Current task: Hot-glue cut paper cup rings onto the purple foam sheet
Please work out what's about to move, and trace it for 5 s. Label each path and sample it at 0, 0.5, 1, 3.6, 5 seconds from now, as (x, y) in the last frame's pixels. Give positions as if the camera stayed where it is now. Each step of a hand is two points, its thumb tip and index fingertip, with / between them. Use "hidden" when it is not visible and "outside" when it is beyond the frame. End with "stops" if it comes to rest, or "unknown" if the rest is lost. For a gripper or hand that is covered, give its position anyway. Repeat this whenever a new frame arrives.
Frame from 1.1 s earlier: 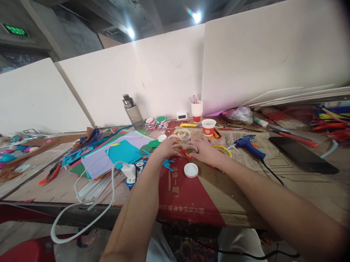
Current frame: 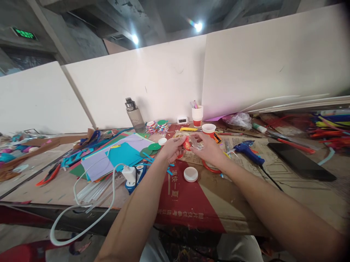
wide white paper cup ring: (188, 144) (190, 142) (190, 139) (149, 135) (156, 137)
red paper cup offcut: (180, 154) (180, 154) (180, 154) (171, 145) (173, 146)
left hand: (188, 135)/(188, 141) (190, 137)/(188, 139) (193, 141)/(190, 139) (154, 132)/(150, 132) (163, 135)/(159, 135)
right hand: (191, 148)/(189, 137) (191, 146)/(190, 136) (193, 146)/(192, 135) (171, 148)/(171, 139) (174, 147)/(172, 136)

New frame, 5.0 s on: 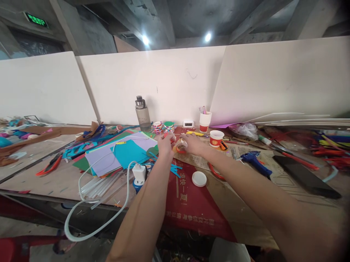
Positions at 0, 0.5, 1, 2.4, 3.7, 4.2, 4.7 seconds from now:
red and yellow handled scissors: (215, 170) (215, 170) (215, 170) (220, 157) (179, 141) (179, 140) (181, 143)
wide white paper cup ring: (167, 137) hidden hidden (180, 131) (165, 130) (165, 131) (169, 131)
thin paper cup rim scraps: hidden (192, 141) (192, 141) (192, 141) hidden hidden (203, 155)
left hand: (174, 136)/(170, 135) (180, 144)/(176, 144) (183, 144)/(182, 144) (184, 134)/(182, 135) (171, 129)/(174, 130) (170, 130)/(171, 131) (175, 132)/(177, 132)
right hand: (181, 149)/(180, 138) (200, 151)/(198, 147) (213, 154)/(215, 154) (210, 152)/(211, 151) (207, 157)/(207, 151) (199, 153)/(195, 148) (199, 164)/(197, 157)

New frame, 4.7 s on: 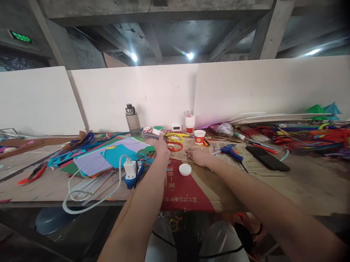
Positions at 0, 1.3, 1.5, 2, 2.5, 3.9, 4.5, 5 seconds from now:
red and yellow handled scissors: (167, 140) (172, 142) (172, 141) (170, 141) (171, 140) (194, 138) (193, 142) (204, 137)
wide white paper cup ring: (156, 132) (164, 132) (165, 132) (162, 132) (162, 133) (177, 126) (178, 129) (189, 137)
thin paper cup rim scraps: (189, 153) (198, 187) hidden hidden hidden hidden hidden hidden
left hand: (162, 132)/(164, 132) (170, 133)/(171, 133) (170, 134)/(170, 133) (167, 133)/(168, 133) (167, 133)/(168, 132) (177, 127)/(178, 130) (181, 129)/(179, 134) (187, 133)/(186, 138)
right hand: (186, 160)/(184, 155) (216, 247)/(198, 216) (209, 207)/(193, 200) (197, 157)/(193, 157) (213, 204)/(199, 202) (193, 143)/(192, 133) (190, 146)/(188, 141) (197, 134)/(198, 136)

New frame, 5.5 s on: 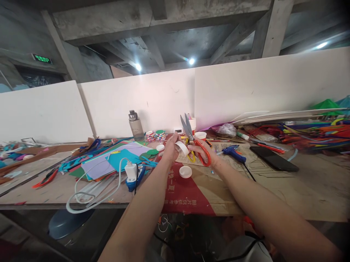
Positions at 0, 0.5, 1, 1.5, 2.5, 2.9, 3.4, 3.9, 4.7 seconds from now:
red and yellow handled scissors: (192, 141) (204, 139) (206, 137) (204, 139) (197, 144) (193, 145) stops
wide white paper cup ring: (182, 148) (192, 141) (190, 143) (189, 140) (184, 138) (179, 137) stops
left hand: (177, 130)/(179, 140) (183, 132)/(183, 134) (188, 138)/(185, 144) (180, 133)/(180, 136) (189, 140)/(185, 143) (183, 136)/(177, 138) (181, 135)/(177, 136) (179, 135)/(177, 136) (178, 135)/(175, 136)
right hand: (187, 148)/(188, 146) (195, 138)/(198, 139) (194, 139)/(201, 132) (193, 140)/(199, 136) (192, 146)/(192, 139) (191, 148)/(189, 141) (192, 149)/(191, 141) stops

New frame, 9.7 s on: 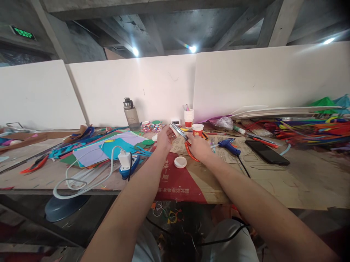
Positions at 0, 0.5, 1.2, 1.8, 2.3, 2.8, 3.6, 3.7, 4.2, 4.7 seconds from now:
left hand: (172, 124)/(171, 128) (176, 124)/(174, 130) (172, 123)/(171, 128) (176, 125)/(174, 131) (175, 126)/(173, 129) (179, 127)/(174, 131) (174, 126)/(173, 128) (175, 127)/(173, 129) (177, 126)/(173, 131) (171, 126)/(172, 128)

